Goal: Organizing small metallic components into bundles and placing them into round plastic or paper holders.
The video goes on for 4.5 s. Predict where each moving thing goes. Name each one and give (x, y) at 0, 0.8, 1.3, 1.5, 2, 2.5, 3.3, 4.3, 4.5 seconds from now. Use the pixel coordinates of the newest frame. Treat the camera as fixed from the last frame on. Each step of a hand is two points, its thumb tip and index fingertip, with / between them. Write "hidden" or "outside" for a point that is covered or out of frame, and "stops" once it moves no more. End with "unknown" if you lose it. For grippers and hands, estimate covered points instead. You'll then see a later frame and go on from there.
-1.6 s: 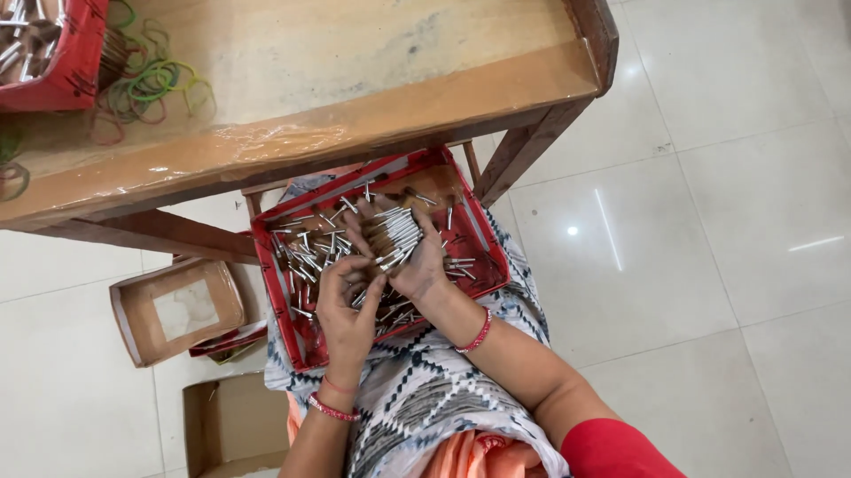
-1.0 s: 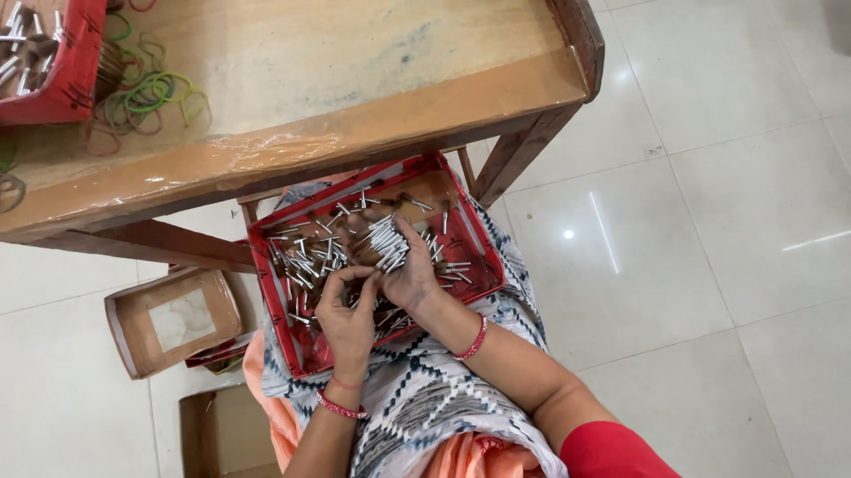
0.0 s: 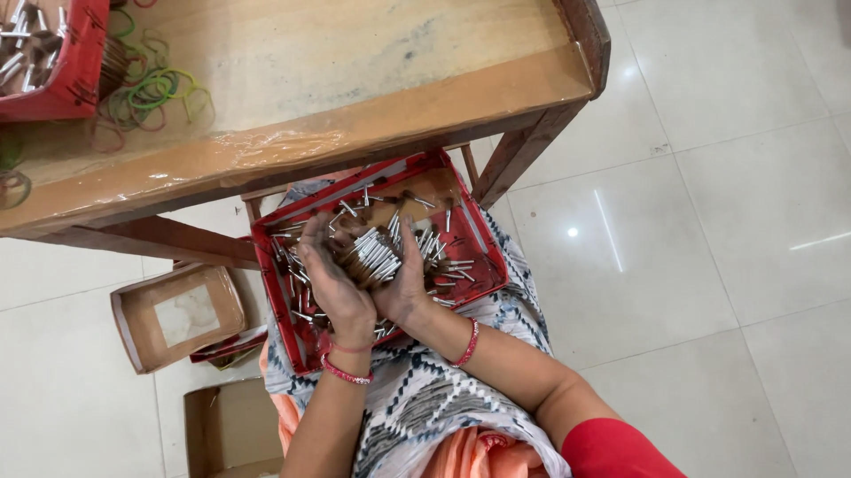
handful of small brush heads with metal ferrules: (368, 256) (382, 251) (384, 246) hidden hidden hidden hidden (394, 244) (387, 249)
left hand: (303, 248)/(317, 219) (379, 213)/(374, 186) (375, 203)/(370, 179) (380, 207)/(379, 186) (405, 219)/(400, 194) (410, 220)/(409, 193) (398, 222)/(394, 198) (389, 215)/(389, 193) (385, 207)/(384, 184)
right hand: (402, 219)/(357, 225) (392, 215)/(362, 215) (389, 207)/(363, 204) (393, 207)/(369, 201) (413, 212)/(382, 202) (413, 207)/(387, 198) (403, 211)/(377, 201) (399, 217)/(371, 211) (395, 215)/(369, 207)

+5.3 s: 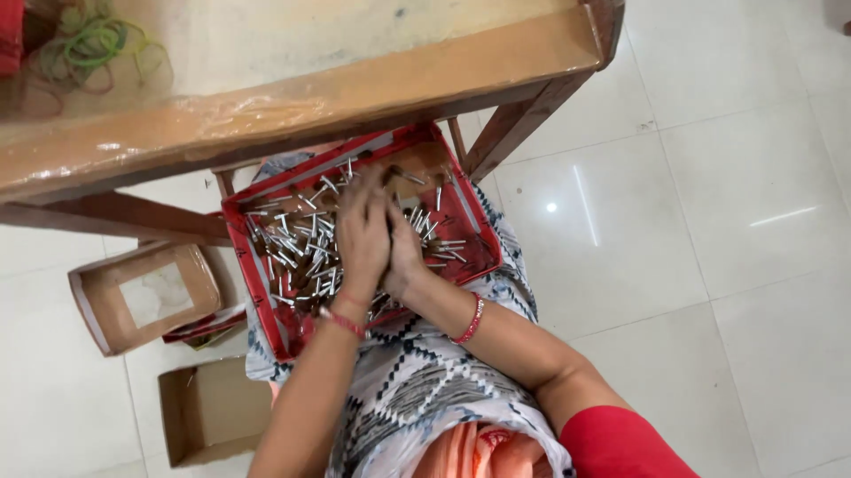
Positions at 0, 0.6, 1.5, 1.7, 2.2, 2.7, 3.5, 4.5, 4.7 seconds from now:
handful of small brush heads with metal ferrules: (400, 226) (419, 223) (407, 223) (404, 223) (389, 227) hidden hidden hidden (403, 219)
left hand: (375, 187)/(377, 166) (410, 183)/(404, 158) (419, 195)/(414, 169) (392, 182)/(385, 156) (376, 177)/(372, 153) (398, 189)/(392, 165) (393, 181)/(385, 159) (407, 205)/(405, 178) (390, 199)/(391, 169)
right hand: (391, 198)/(361, 187) (429, 191)/(397, 183) (425, 186)/(395, 172) (409, 187)/(381, 181) (393, 191)/(366, 181) (415, 196)/(381, 190) (415, 198)/(383, 189) (427, 184)/(380, 181) (428, 187)/(386, 188)

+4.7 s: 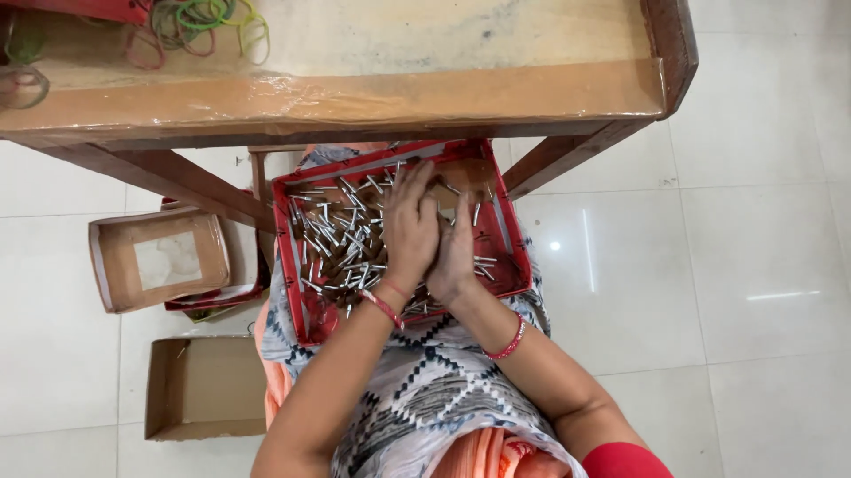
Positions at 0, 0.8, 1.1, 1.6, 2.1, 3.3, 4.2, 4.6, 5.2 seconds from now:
handful of small brush heads with metal ferrules: (443, 226) (445, 220) (452, 217) hidden hidden (408, 239) (354, 231) hidden hidden
left hand: (438, 204)/(443, 175) (443, 192)/(445, 169) (450, 198)/(453, 174) (461, 199)/(463, 179) (478, 211)/(484, 191) (395, 211)/(400, 181) (355, 229)/(362, 195) (378, 239)/(379, 208) (372, 231)/(379, 200)
right hand: (474, 199)/(428, 192) (473, 196)/(429, 192) (480, 198)/(437, 191) (483, 202)/(458, 181) (490, 197)/(447, 181) (428, 218)/(394, 212) (377, 221)/(350, 224) (398, 211)/(361, 207) (392, 212)/(355, 214)

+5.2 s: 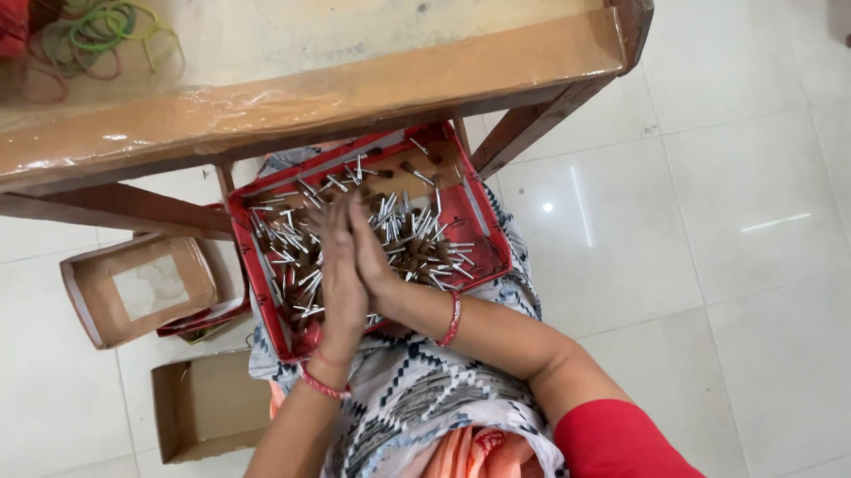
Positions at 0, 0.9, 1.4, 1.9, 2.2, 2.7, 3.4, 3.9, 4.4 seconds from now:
left hand: (332, 230)/(338, 196) (433, 225)/(432, 201) (413, 266)/(414, 244) (394, 275)/(392, 258) (401, 277)/(399, 265) (410, 292)/(399, 285) (347, 245)/(338, 239) (370, 287)/(366, 280) (379, 275)/(378, 259)
right hand: (355, 206)/(320, 212) (448, 248)/(448, 216) (422, 268)/(426, 235) (420, 277)/(415, 260) (420, 276)/(416, 263) (429, 290)/(419, 279) (438, 244)/(439, 236) (381, 291)/(370, 264) (450, 221)/(438, 209)

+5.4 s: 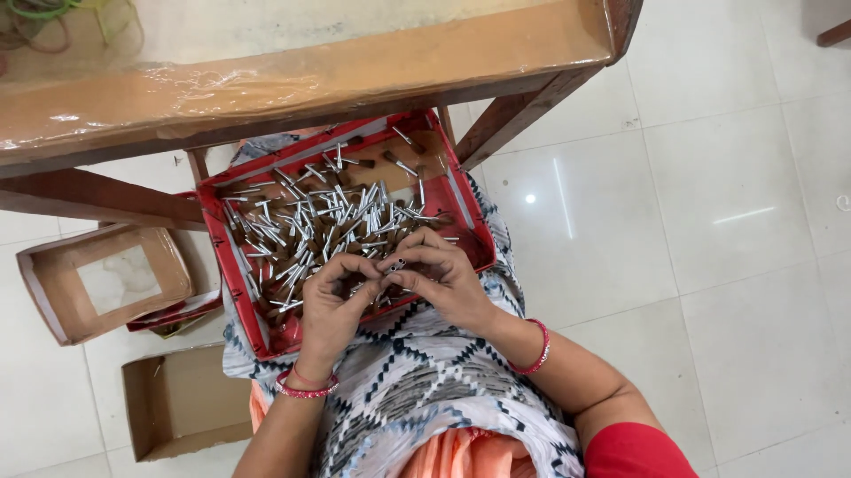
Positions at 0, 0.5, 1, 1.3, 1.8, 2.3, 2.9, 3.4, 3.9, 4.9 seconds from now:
left hand: (379, 281)/(374, 273) (365, 290)/(360, 267) (329, 271)/(330, 256) (313, 270)/(308, 266) (100, 176)/(93, 168) outside outside outside outside outside
right hand: (396, 280)/(385, 265) (426, 233)/(427, 216) (396, 263)/(388, 242) (379, 250)/(366, 231) (286, 141)/(265, 117) (63, 4)/outside (42, 1)/outside (303, 0)/outside (291, 28)/outside (326, 50)/outside

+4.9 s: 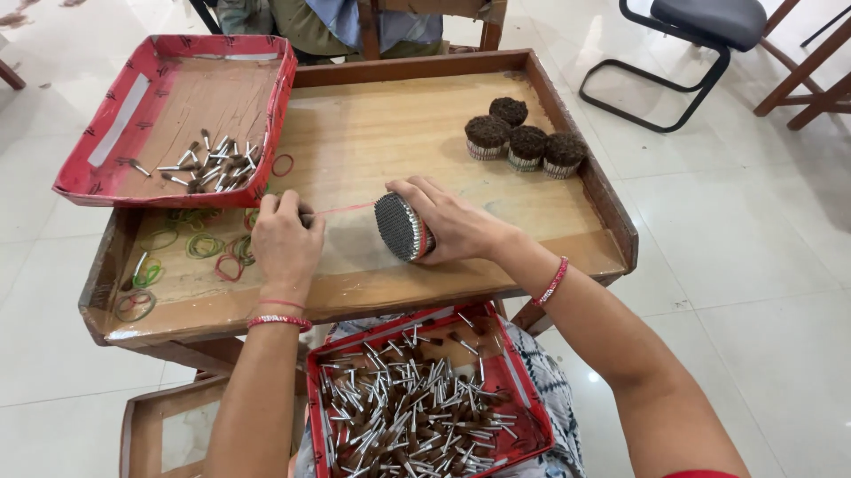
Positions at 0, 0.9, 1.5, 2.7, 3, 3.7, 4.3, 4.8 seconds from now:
large round bundle of brush heads: (404, 226) (380, 228) (390, 210) (400, 197) (404, 204) (391, 225) (376, 208) (371, 208)
red rubber band: hidden (375, 238) (299, 236) hidden hidden hidden hidden hidden
red rubber band: hidden hidden (396, 225) (398, 207) (369, 208) hidden hidden hidden
left hand: (316, 217)/(303, 215) (371, 238)/(352, 208) (311, 236)/(298, 234) (393, 216)/(382, 190) (344, 205)/(341, 196) (310, 163)/(311, 178) (362, 215)/(351, 203) (361, 226)/(337, 187)
right hand: (416, 261)/(389, 187) (387, 267)/(375, 199) (390, 251)/(389, 171) (402, 223)/(409, 169) (409, 238)/(396, 170) (402, 266)/(391, 176) (379, 240)/(374, 175) (378, 238)/(370, 178)

